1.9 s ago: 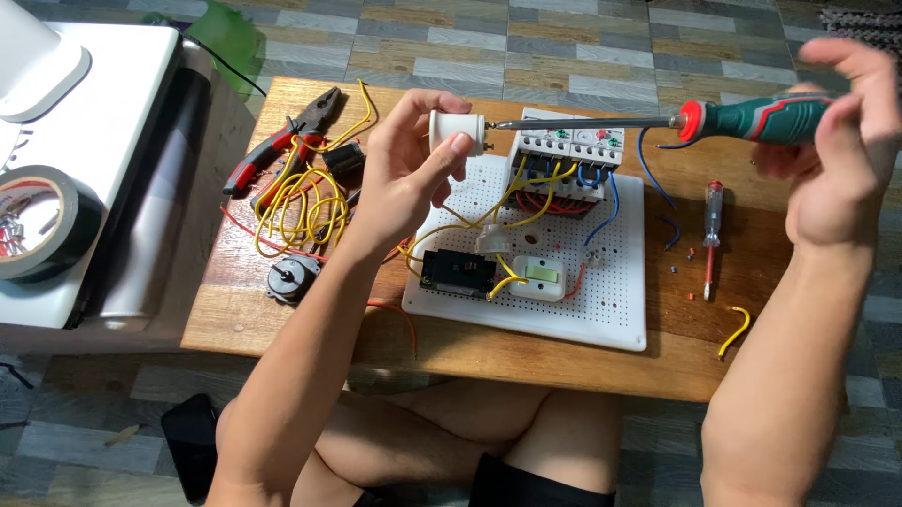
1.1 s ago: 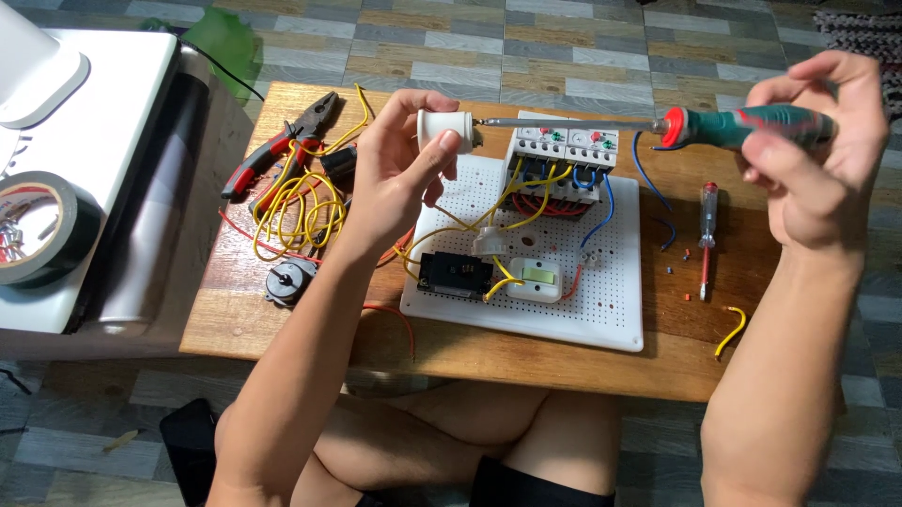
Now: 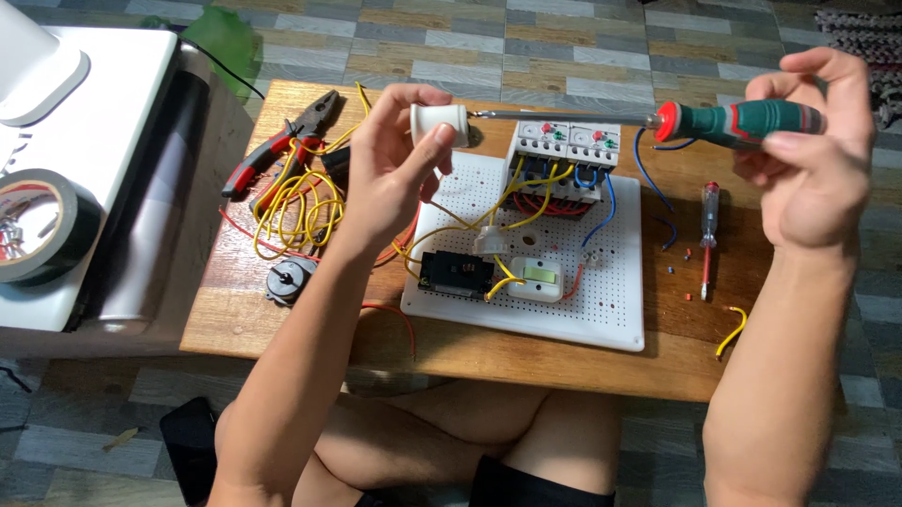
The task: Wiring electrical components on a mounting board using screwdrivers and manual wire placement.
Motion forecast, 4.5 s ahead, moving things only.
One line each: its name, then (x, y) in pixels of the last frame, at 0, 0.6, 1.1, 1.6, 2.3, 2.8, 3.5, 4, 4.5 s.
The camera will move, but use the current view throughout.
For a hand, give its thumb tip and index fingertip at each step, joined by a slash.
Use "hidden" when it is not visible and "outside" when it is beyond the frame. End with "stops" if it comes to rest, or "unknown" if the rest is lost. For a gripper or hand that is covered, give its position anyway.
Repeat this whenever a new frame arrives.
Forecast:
white cylindrical lamp socket: (440, 124) (443, 125) (449, 121) (449, 122) (455, 132) (448, 129) (466, 144) stops
large screwdriver with green and red handle: (665, 121) (661, 134) (767, 157) (778, 221) (668, 245) (662, 240) stops
yellow lead wire: (509, 279) (509, 279) (509, 279) (509, 279) (509, 279) (509, 234) (509, 172) stops
left hand: (453, 133)/(448, 101) (455, 134)/(448, 102) (457, 127)/(453, 100) (459, 126)/(454, 99) (468, 141)/(460, 110) (457, 134)/(451, 100) (488, 169)/(480, 109) (486, 168)/(480, 112) (489, 173)/(483, 117)
right hand: (781, 139)/(794, 60) (743, 127)/(766, 73) (898, 132)/outside (863, 246)/(859, 244) (678, 286)/(695, 283) (486, 217)/(460, 219) (509, 163)/(499, 168) (517, 165)/(498, 180) (519, 170)/(499, 187)

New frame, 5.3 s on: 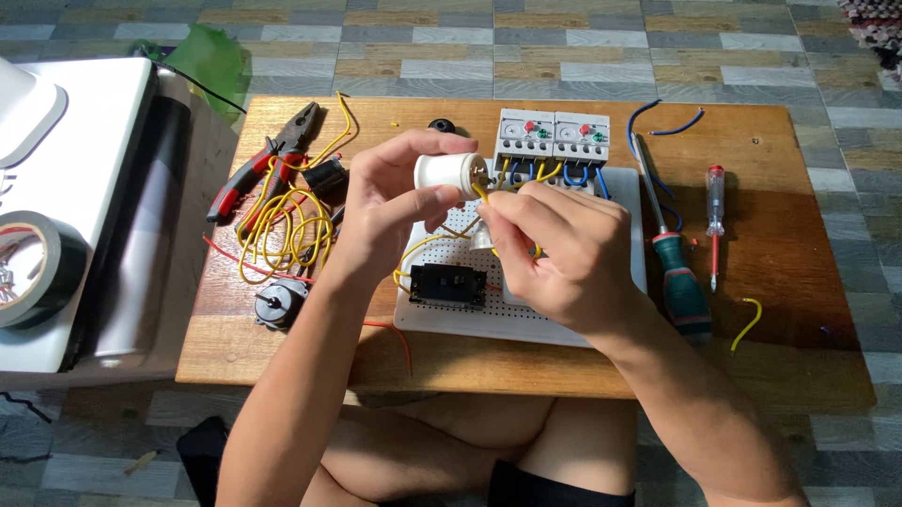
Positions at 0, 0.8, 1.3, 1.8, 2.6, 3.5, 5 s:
white cylindrical lamp socket: (450, 175) (451, 175) (452, 176) (449, 170) (450, 170) (455, 176) (460, 192)
yellow lead wire: (485, 199) (486, 200) (531, 234) (534, 231) (535, 230) (537, 227) (531, 219)
left hand: (456, 192)/(466, 146) (454, 193)/(466, 147) (455, 193)/(470, 147) (454, 189)/(467, 139) (459, 190)/(466, 139) (464, 198)/(473, 149) (507, 240)/(495, 169)
right hand: (492, 197)/(485, 211) (491, 201)/(484, 213) (495, 201)/(481, 215) (499, 197)/(482, 213) (499, 198)/(484, 213) (504, 197)/(487, 211) (493, 220)/(494, 225)

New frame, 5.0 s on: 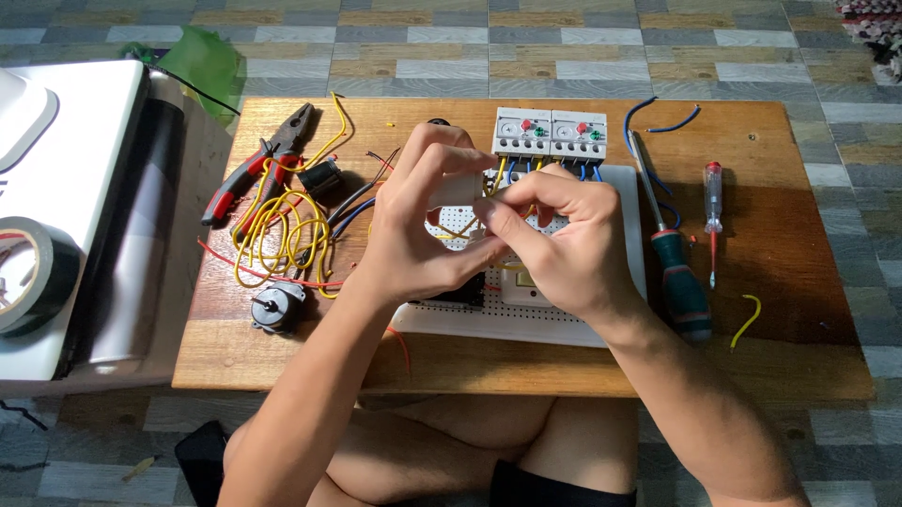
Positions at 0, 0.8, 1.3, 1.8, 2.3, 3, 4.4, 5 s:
white cylindrical lamp socket: (457, 187) (469, 181) (471, 184) (476, 181) (453, 168) (446, 167) (459, 171) (457, 169)
large screwdriver with green and red handle: (665, 234) (665, 234) (665, 234) (671, 235) (839, 148) (709, 127) (696, 129) (692, 122)
yellow lead wire: (528, 214) (510, 183) (511, 225) (513, 225) (487, 209) (485, 206) (495, 210) (494, 207)
left hand: (505, 236)/(491, 164) (514, 247)/(496, 147) (523, 248)/(498, 148) (518, 251)/(504, 150) (496, 243)/(481, 144) (497, 237)/(474, 138) (505, 241)/(489, 147) (505, 239)/(488, 147)
right hand: (490, 216)/(491, 221) (488, 211)/(498, 215) (526, 203)/(536, 196) (673, 273)/(702, 254) (862, 216)/outside (794, 140)/(833, 90) (819, 93)/(833, 48) (829, 83)/(848, 47)

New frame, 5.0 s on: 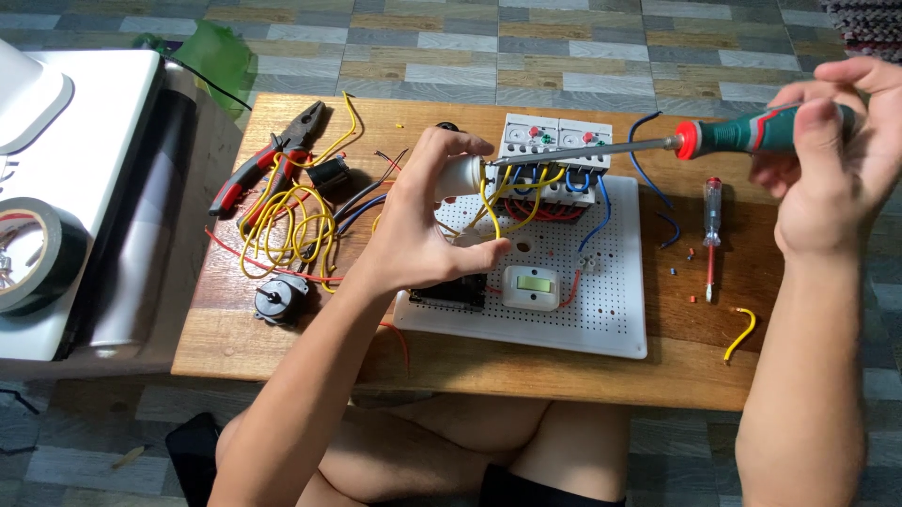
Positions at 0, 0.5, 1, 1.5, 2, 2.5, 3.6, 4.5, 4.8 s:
right hand: (818, 107)/(837, 74) (824, 110)/(835, 71) (815, 123)/(833, 69) (808, 121)/(838, 70) (825, 110)/(792, 115) (831, 116)/(782, 124) (794, 136)/(797, 107) (796, 141)/(796, 101) (824, 108)/(779, 122)

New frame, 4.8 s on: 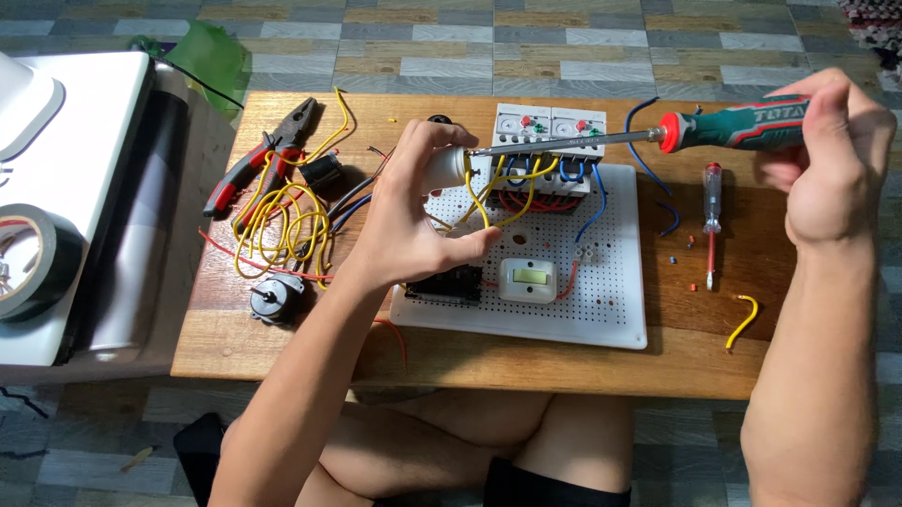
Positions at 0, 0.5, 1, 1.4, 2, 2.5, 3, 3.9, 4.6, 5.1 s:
large screwdriver with green and red handle: (669, 132) (669, 135) (671, 132) (674, 132) (677, 129) (673, 129) (667, 134) (651, 137) stops
yellow lead wire: (481, 207) (482, 209) (481, 209) (482, 209) (485, 210) (493, 218) (502, 217) stops
left hand: (492, 232)/(471, 145) (493, 233)/(473, 149) (494, 232)/(472, 149) (494, 235)/(474, 152) (497, 235)/(476, 153) (459, 158)/(469, 145) (469, 161)/(463, 136) (460, 155)/(454, 134) (466, 160)/(461, 141) (465, 163)/(459, 141)
right hand: (828, 87)/(782, 103) (808, 93)/(778, 112) (826, 93)/(791, 99) (835, 82)/(785, 116) (811, 87)/(796, 106) (791, 110)/(803, 83) (805, 80)/(771, 114) (786, 93)/(761, 149) (791, 97)/(760, 114) (787, 89)/(761, 126)

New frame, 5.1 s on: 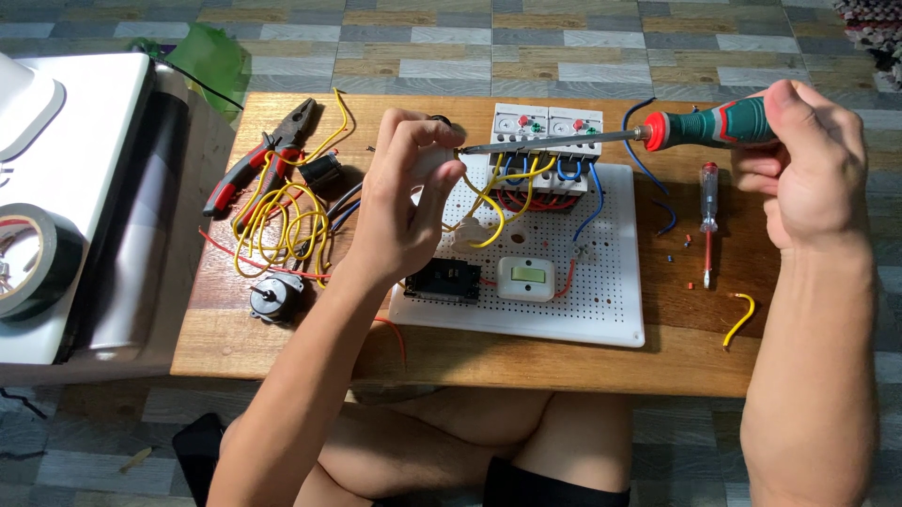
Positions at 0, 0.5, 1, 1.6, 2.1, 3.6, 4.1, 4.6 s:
white cylindrical lamp socket: (433, 162) (435, 167) (421, 152) (419, 151) (426, 153) (441, 355) (420, 348) (386, 333)
large screwdriver with green and red handle: (654, 131) (665, 134) (816, 146) (702, 213) (674, 235) (649, 231) stops
yellow lead wire: (499, 213) (504, 220) (480, 198) (491, 197) (497, 201) (492, 303) (477, 309) (457, 307)
left hand: (464, 160)/(457, 137) (465, 164)/(460, 135) (419, 147)/(431, 112) (423, 170)/(433, 111) (433, 173)/(435, 104) (456, 366)/(460, 345) (427, 400)/(391, 347) (342, 377)/(340, 362)
right hand: (782, 85)/(757, 122) (806, 89)/(764, 114) outside (728, 273)/(761, 247) (675, 295)/(710, 277) (609, 115)/(617, 104) stops

